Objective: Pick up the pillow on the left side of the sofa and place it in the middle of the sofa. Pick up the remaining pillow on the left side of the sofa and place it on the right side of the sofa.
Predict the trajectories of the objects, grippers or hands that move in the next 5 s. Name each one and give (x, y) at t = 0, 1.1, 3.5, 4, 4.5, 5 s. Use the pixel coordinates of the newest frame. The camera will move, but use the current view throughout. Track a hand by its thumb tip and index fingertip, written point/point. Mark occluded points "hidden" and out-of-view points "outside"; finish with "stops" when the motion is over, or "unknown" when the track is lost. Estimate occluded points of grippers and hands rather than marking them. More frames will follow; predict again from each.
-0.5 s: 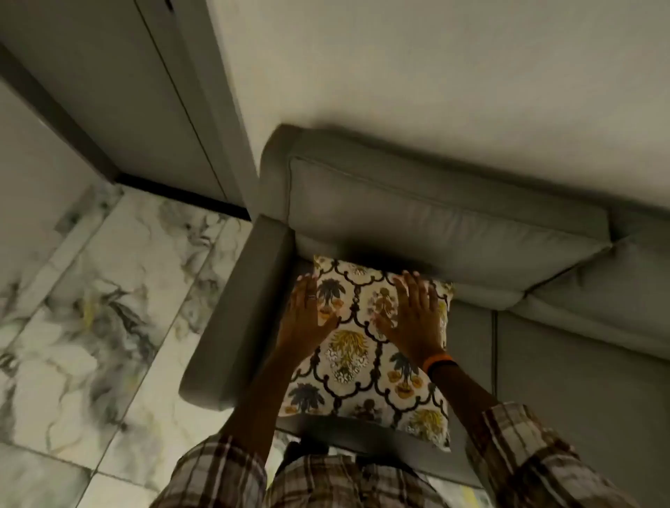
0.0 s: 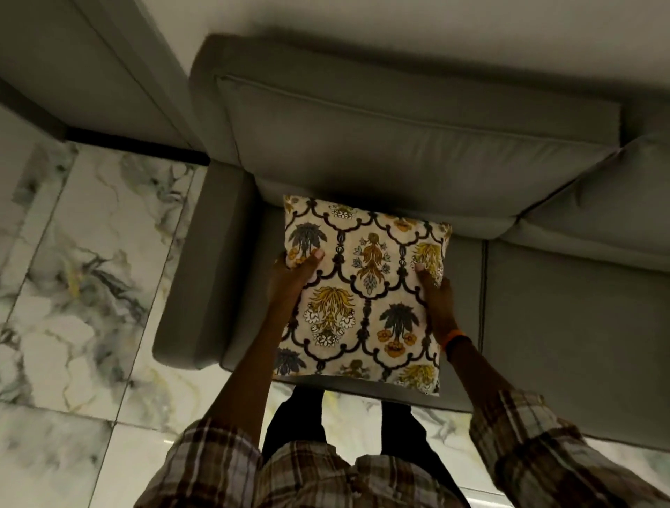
floral patterned pillow: (361, 295) (519, 249) (495, 245) stops
floral patterned pillow: hidden (394, 279) outside outside outside outside
left hand: (327, 251)/(309, 249) (516, 251)/(482, 220) outside/(646, 272) outside outside (629, 334)/(607, 301)
right hand: (418, 269)/(417, 265) (566, 267)/(590, 249) outside outside outside (668, 331)/outside

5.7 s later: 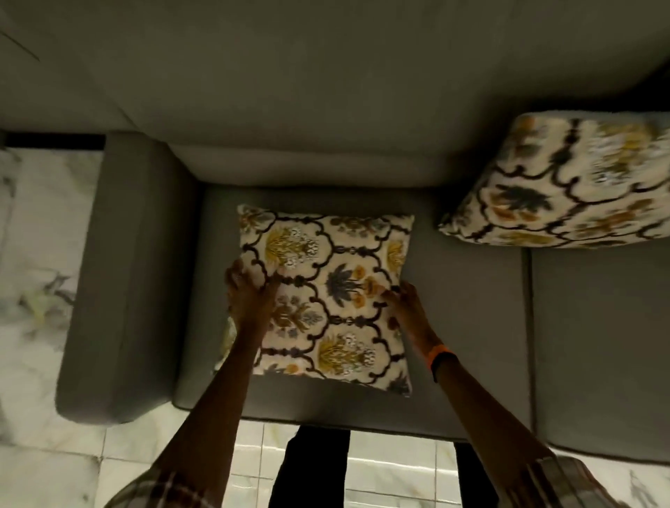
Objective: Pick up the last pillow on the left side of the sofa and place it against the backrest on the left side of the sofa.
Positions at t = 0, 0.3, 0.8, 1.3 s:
floral patterned pillow: (322, 299) (310, 280) (289, 204) (263, 189)
left hand: (284, 275)/(237, 264) (260, 247)/(230, 236) (233, 202)/(174, 139) (177, 185)/(137, 148)
right hand: (381, 295)/(391, 282) (348, 272)/(353, 257) (307, 249)/(354, 219) (286, 227)/(327, 178)

